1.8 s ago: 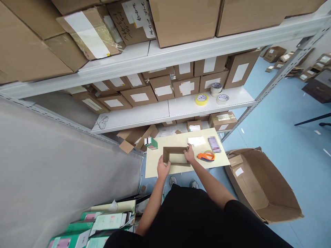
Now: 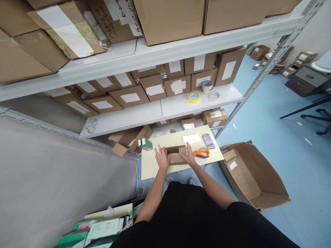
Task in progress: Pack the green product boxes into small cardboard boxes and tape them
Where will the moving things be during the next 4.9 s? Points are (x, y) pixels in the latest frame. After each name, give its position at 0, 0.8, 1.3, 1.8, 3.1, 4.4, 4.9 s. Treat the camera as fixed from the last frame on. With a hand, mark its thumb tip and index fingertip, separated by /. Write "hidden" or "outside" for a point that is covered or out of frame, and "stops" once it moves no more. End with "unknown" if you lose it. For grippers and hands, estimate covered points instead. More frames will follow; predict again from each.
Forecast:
orange and blue tape dispenser: (202, 153) (202, 153) (200, 152) hidden (176, 154) (171, 148) (173, 152)
left hand: (172, 154)/(164, 147) (172, 161)/(167, 154) (172, 164)/(167, 154) (168, 168)/(168, 156) (171, 157)/(169, 150) (161, 154)/(163, 155) (163, 154)/(162, 154)
right hand: (181, 154)/(187, 142) (190, 151)/(192, 143) (202, 154)/(201, 152) unknown

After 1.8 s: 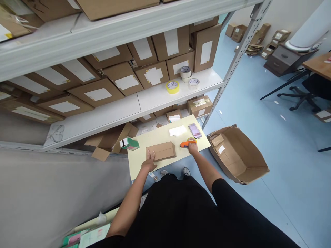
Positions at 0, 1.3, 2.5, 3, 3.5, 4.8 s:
small cardboard box: (161, 152) (155, 156) (159, 153) stops
orange and blue tape dispenser: hidden (160, 150) (153, 146) (157, 149) stops
left hand: (156, 165)/(155, 153) (154, 155)/(152, 148) (145, 153)/(148, 154) (147, 152)/(147, 152) (146, 152)/(146, 153) (142, 153)/(143, 155)

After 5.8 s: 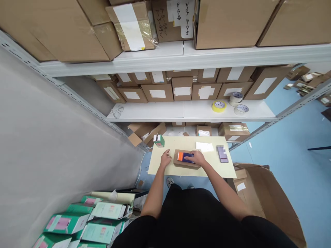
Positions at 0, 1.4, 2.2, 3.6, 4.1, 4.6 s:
orange and blue tape dispenser: (186, 157) (215, 157) (217, 159) (214, 162) stops
right hand: (185, 157)/(191, 158) (212, 158)/(220, 157) (214, 160)/(221, 158) unknown

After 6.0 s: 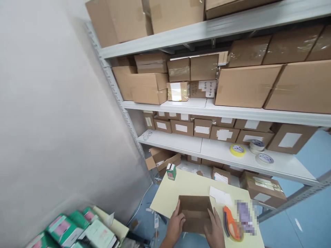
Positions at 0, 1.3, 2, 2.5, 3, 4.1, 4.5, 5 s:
small cardboard box: (195, 214) hidden hidden hidden hidden (191, 195) (178, 174) (173, 176)
bunch of white packing paper: hidden hidden outside outside outside (191, 202) (181, 182) (178, 182)
right hand: (205, 224)/(206, 210) outside outside unknown

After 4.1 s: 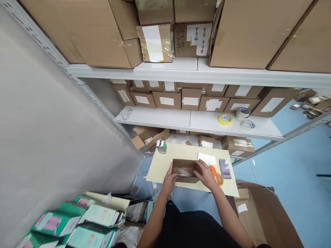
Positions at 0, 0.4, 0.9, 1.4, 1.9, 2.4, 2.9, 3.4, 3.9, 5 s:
small cardboard box: (186, 171) (169, 152) (165, 155) (165, 155) (165, 155) (171, 159) (173, 162) (193, 189) outside outside
green product box: (162, 147) (162, 147) (161, 146) (156, 148) (176, 155) (179, 165) (178, 164) (188, 183) (184, 228) outside
bunch of white packing paper: (184, 172) (173, 158) (170, 158) (168, 158) hidden hidden hidden hidden hidden hidden
left hand: (177, 176)/(180, 176) (172, 165)/(173, 160) (158, 144)/(155, 139) (150, 144)/(149, 141) (160, 152)/(162, 148) (170, 161)/(171, 154) (169, 168)/(171, 168) (180, 193)/(182, 193) outside outside
right hand: (196, 171)/(195, 161) (173, 152)/(176, 146) (161, 141)/(161, 139) (165, 144)/(165, 142) (180, 152)/(185, 149) (189, 156)/(194, 152) (184, 164)/(187, 157) (204, 182)/(203, 172) (195, 218)/(189, 204) outside

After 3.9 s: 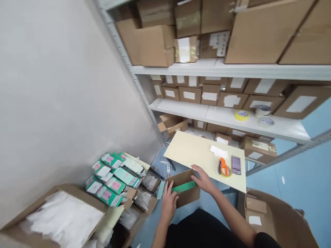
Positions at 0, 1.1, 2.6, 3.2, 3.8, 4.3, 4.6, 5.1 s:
small cardboard box: (183, 188) outside outside (176, 179) (199, 153) (192, 140) (192, 143) (193, 144)
green product box: (184, 187) outside (102, 245) (180, 178) (204, 160) (190, 148) (197, 149) (195, 151)
bunch of white packing paper: hidden (76, 226) (112, 216) (176, 173) (198, 154) (194, 142) (190, 147) (196, 148)
left hand: (176, 196)/(178, 198) outside outside (170, 188)/(173, 189) (190, 161)/(191, 164) (187, 149)/(190, 143) (186, 151)/(184, 142) (186, 149)/(188, 143)
right hand: (193, 176)/(190, 167) (73, 238)/(69, 218) (118, 227)/(118, 231) (187, 172)/(184, 167) (212, 156)/(215, 148) (197, 145)/(199, 139) (187, 148)/(188, 146) (202, 157)/(207, 153)

